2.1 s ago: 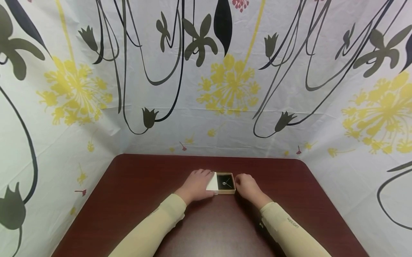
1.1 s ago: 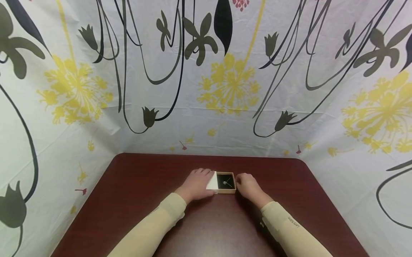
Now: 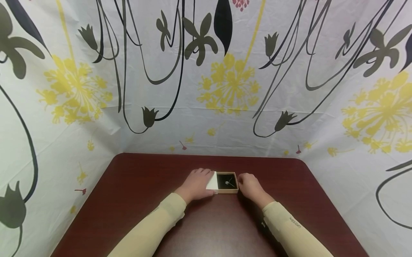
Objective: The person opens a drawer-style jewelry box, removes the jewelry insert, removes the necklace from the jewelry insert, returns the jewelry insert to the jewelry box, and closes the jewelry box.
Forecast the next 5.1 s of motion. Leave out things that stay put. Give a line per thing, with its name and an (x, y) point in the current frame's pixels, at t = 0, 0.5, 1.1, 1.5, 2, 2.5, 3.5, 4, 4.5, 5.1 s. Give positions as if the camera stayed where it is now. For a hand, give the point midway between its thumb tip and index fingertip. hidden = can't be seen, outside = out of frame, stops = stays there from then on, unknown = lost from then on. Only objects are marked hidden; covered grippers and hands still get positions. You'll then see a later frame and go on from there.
black jewelry insert: (227, 181) (227, 181) (228, 181) (229, 181) (230, 181) (230, 181) (233, 181) stops
right hand: (242, 184) (243, 184) (244, 184) (245, 184) (245, 183) (246, 183) (249, 183) (253, 185) (254, 186) (256, 187)

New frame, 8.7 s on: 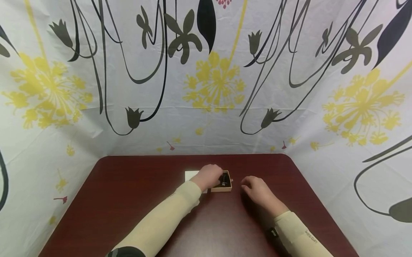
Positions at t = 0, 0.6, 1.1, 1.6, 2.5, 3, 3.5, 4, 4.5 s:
black jewelry insert: (225, 180) (224, 180) (224, 178) (224, 177) (223, 172) (224, 169) (222, 166) (222, 163) (220, 160)
thin pendant necklace: (223, 183) (224, 181) (225, 179) (225, 178) (225, 174) (225, 171) (225, 168) (225, 165) (223, 163)
left hand: (223, 182) (224, 178) (224, 176) (225, 175) (226, 171) (226, 169) (226, 165) (225, 163) (223, 160)

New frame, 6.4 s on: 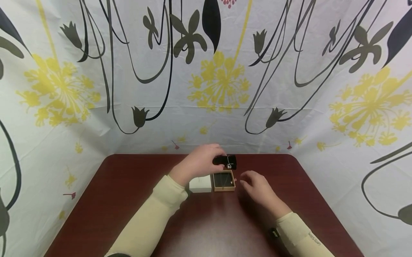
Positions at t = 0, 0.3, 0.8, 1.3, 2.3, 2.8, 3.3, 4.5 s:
black jewelry insert: (225, 161) (225, 163) (224, 163) (223, 164) (225, 168) (226, 168) (227, 170) (228, 171)
left hand: (229, 162) (229, 164) (229, 165) (230, 167) (230, 171) stops
right hand: (244, 179) (247, 167) (233, 169) (233, 169) (236, 168) (238, 167) (238, 166) (237, 163)

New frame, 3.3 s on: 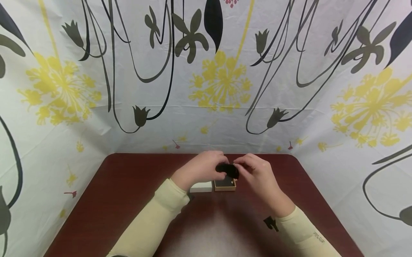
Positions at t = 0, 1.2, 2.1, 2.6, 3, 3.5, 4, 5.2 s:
right hand: (239, 166) (239, 163) (239, 162) (239, 161) (239, 161) (239, 160) stops

